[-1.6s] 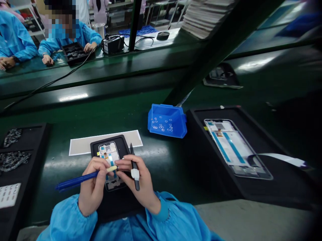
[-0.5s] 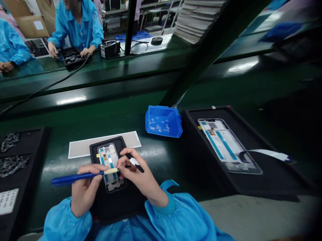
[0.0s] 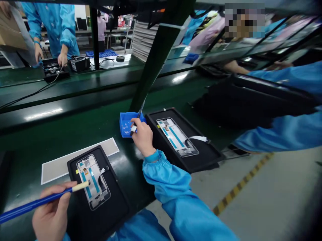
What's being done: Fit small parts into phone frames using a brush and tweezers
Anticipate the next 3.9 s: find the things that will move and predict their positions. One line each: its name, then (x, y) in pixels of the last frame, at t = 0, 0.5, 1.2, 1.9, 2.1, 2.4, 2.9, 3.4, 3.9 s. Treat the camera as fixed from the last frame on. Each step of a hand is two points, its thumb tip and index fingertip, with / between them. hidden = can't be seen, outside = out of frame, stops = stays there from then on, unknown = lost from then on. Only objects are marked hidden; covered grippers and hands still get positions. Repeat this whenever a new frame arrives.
blue brush pen with cream tip: (45, 200) (51, 181) (70, 169) (72, 167) (74, 169) (75, 167) (55, 168) (103, 161) (116, 157)
black tweezers with white tape: (134, 128) (113, 161) (102, 162) (99, 165) (99, 165) (99, 165) (99, 164) (128, 143) (127, 141)
small dark component: (89, 183) (82, 170) (88, 164) hidden hidden hidden hidden hidden hidden
left hand: (68, 190)/(62, 191) (68, 174)/(64, 173) (82, 165)/(82, 163) (85, 164)/(85, 163) (86, 164)/(85, 163) (87, 163)/(87, 162) (72, 162)/(71, 162) (95, 160)/(100, 155) (104, 154)/(114, 148)
right hand: (134, 129)/(130, 122) (109, 168)/(105, 159) (99, 162)/(92, 158) (98, 167)/(91, 160) (97, 168)/(91, 160) (97, 167)/(91, 160) (96, 168)/(90, 162) (121, 141)/(116, 140) (121, 139)/(122, 142)

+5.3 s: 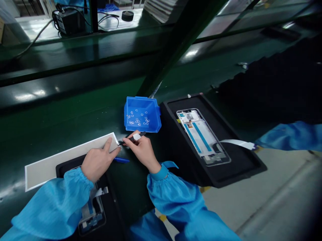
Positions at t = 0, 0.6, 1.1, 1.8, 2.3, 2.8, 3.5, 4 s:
blue brush pen with cream tip: (119, 160) (118, 160) (117, 160) (79, 162) (81, 159) (84, 160) (88, 161) (87, 160)
black tweezers with white tape: (133, 138) (133, 138) (145, 143) (103, 161) (102, 159) (102, 159) (104, 161) (100, 161)
left hand: (105, 154)/(119, 147) (106, 154)/(119, 147) (101, 154)/(114, 147) (79, 163)/(82, 163) (81, 162)/(81, 163) stops
right hand: (123, 138)/(126, 141) (124, 138)/(127, 140) (136, 138)/(138, 143) (90, 161)/(96, 166) stops

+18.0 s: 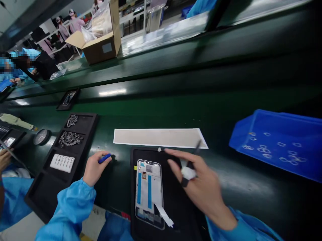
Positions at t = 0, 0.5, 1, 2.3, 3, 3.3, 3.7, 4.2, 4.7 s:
blue brush pen with cream tip: (104, 159) (107, 161) (105, 162) (137, 174) (130, 160) (138, 163) (138, 163) (126, 158) (123, 159)
black tweezers with white tape: (190, 166) (138, 168) (149, 163) (180, 169) (177, 165) (176, 165) (175, 166) stops
small dark component: (113, 157) (126, 167) (130, 163) (157, 164) (157, 163) (156, 163) (154, 163) (152, 163) (153, 161)
left hand: (110, 157)/(110, 156) (126, 166)/(121, 162) (121, 163)/(118, 160) (143, 167)/(143, 160) (138, 162)/(137, 157) (146, 165)/(145, 160) (147, 166)/(146, 161) (137, 159)/(139, 158) (137, 159)/(132, 157)
right hand: (169, 159)/(166, 151) (128, 169)/(122, 161) (130, 162)/(135, 157) (157, 163)/(161, 153) (158, 162)/(160, 152) unknown

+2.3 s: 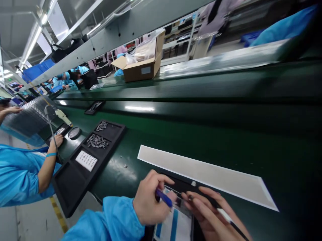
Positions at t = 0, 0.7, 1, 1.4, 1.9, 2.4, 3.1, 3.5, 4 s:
blue brush pen with cream tip: (164, 197) (160, 180) (168, 186) (168, 186) (154, 176) (150, 175) (152, 182) (152, 173) (159, 168)
black tweezers with white tape: (226, 217) (221, 210) (220, 210) (219, 209) (217, 208) (217, 210) (218, 210) (221, 210) (277, 226)
small dark component: (190, 197) (190, 197) (189, 196) (187, 195) (184, 194) (187, 191) (190, 192) (188, 194) (183, 191)
left hand: (175, 192)/(174, 185) (169, 184)/(168, 179) (179, 192)/(178, 186) (179, 193)/(178, 187) (167, 181)/(169, 181) (167, 181)/(161, 177) (172, 186)/(165, 183) (169, 181)/(159, 175) (171, 171)/(159, 167)

